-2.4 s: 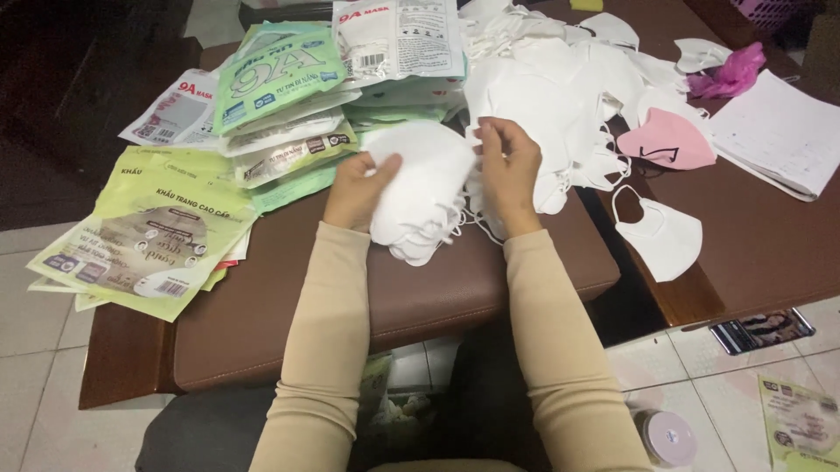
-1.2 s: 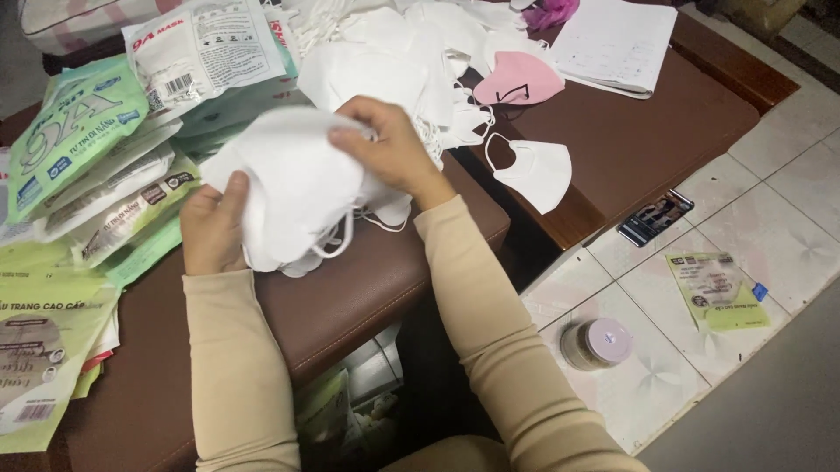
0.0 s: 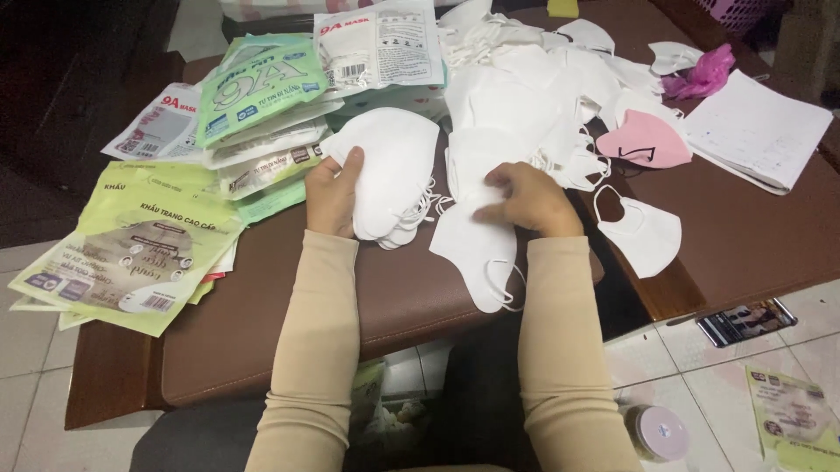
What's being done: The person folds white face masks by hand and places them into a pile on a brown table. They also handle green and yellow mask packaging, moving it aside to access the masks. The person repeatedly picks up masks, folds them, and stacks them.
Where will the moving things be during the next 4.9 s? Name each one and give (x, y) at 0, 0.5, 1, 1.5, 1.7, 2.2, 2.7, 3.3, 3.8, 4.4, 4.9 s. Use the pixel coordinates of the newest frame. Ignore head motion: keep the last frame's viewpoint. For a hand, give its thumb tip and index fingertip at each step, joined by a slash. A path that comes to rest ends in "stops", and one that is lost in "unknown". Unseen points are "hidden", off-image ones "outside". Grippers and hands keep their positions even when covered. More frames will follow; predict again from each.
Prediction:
stack of white face masks: (387, 170) (398, 177) (415, 194) (423, 183) (416, 180) (416, 194) (403, 176) (398, 195) (404, 180) (409, 183) (375, 141)
white face mask: (475, 246) (494, 191) (422, 170) (426, 173) (419, 165) hidden hidden hidden hidden hidden hidden
white face mask: hidden hidden hidden (492, 196) (494, 187) (421, 171) (403, 160) hidden hidden hidden hidden
white face mask: hidden hidden hidden hidden hidden hidden (484, 178) (434, 160) (407, 173) hidden hidden
white face mask: hidden hidden hidden hidden hidden hidden hidden hidden (500, 122) (421, 175) (374, 134)
left hand: (359, 145)/(358, 152) (369, 152)/(369, 158) (398, 151)/(399, 158) (403, 162)/(393, 156) (401, 153)/(390, 148) (417, 166)/(402, 157) (396, 156)/(379, 143) (400, 144)/(397, 149) (386, 152)/(381, 153) (420, 151)/(381, 132) (357, 154)/(350, 140)
right hand: (481, 217)/(488, 182) (525, 148)/(525, 139) (466, 148)/(463, 141) (502, 181)/(519, 166) (519, 161)/(528, 160) (442, 166)/(454, 144) (516, 150)/(523, 144) (482, 136)/(481, 124) (555, 120)/(555, 112) (459, 149)/(466, 143) (454, 144)/(461, 130)

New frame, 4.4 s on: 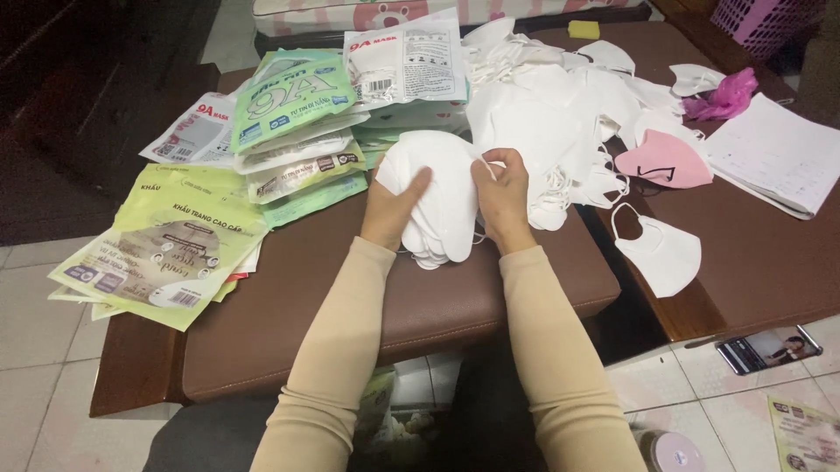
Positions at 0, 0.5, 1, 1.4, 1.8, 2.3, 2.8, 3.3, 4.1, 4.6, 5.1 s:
stack of white face masks: (428, 194) (397, 153) (393, 152) (407, 181) (408, 173) (418, 174) (397, 165) (383, 165) (392, 169) (389, 166) (387, 175)
white face mask: (440, 187) (397, 147) (394, 146) hidden hidden hidden hidden hidden hidden hidden hidden
white face mask: hidden hidden (463, 182) (459, 157) (408, 160) (421, 162) (398, 152) hidden hidden hidden hidden
white face mask: hidden hidden hidden hidden hidden hidden (465, 183) (492, 176) (396, 165) (391, 163) hidden
left hand: (441, 164)/(403, 145) (379, 165)/(373, 152) (373, 166)/(372, 150) (406, 160)/(413, 164) (402, 171)/(363, 134) (404, 175)/(386, 133) (388, 173)/(390, 151) (384, 154)/(387, 153) (367, 149)/(373, 145) (361, 150)/(369, 146) (379, 150)/(391, 157)
right hand: (477, 163)/(484, 157) (473, 158)/(480, 145) (466, 177)/(473, 166) (495, 145)/(502, 142) (471, 167)/(482, 152) (465, 195)/(471, 174) (490, 175)/(492, 162) (531, 164)/(536, 140) (469, 175)/(472, 160) (465, 200)/(467, 193) (486, 165)/(491, 159)

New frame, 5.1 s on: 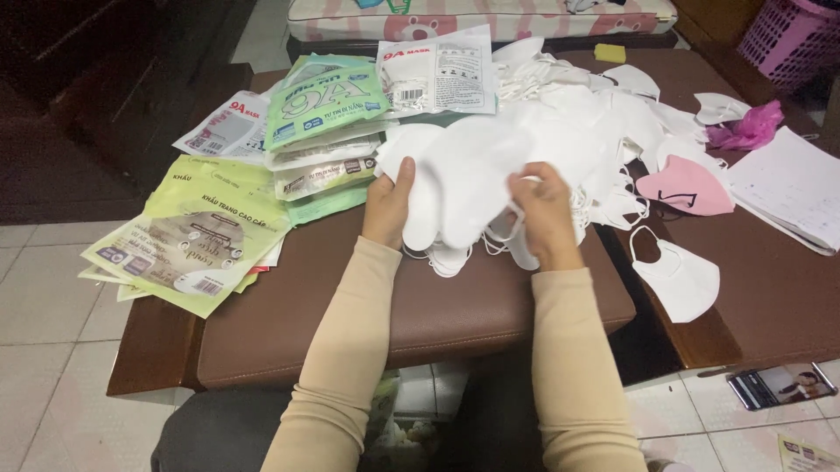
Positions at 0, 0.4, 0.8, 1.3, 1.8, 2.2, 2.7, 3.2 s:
white face mask: (472, 173) (422, 175) (417, 177) hidden hidden hidden hidden hidden
white face mask: hidden hidden (484, 200) (463, 176) (433, 171) (420, 167) hidden hidden
white face mask: hidden hidden hidden hidden hidden hidden (484, 193) (510, 191)
left hand: (411, 156)/(420, 164) (393, 149)/(395, 145) (399, 154)/(398, 153) (412, 154)/(417, 162) (414, 165)/(412, 164) (400, 156)/(398, 154) (402, 157)/(401, 156) (413, 159)/(412, 160)
right hand: (512, 178)/(517, 173) (467, 219)/(480, 190) (504, 189)/(503, 183) (519, 175)/(513, 170) (503, 167)/(505, 168) (488, 204)/(487, 199) (483, 201)/(491, 192) (535, 188)/(549, 182)

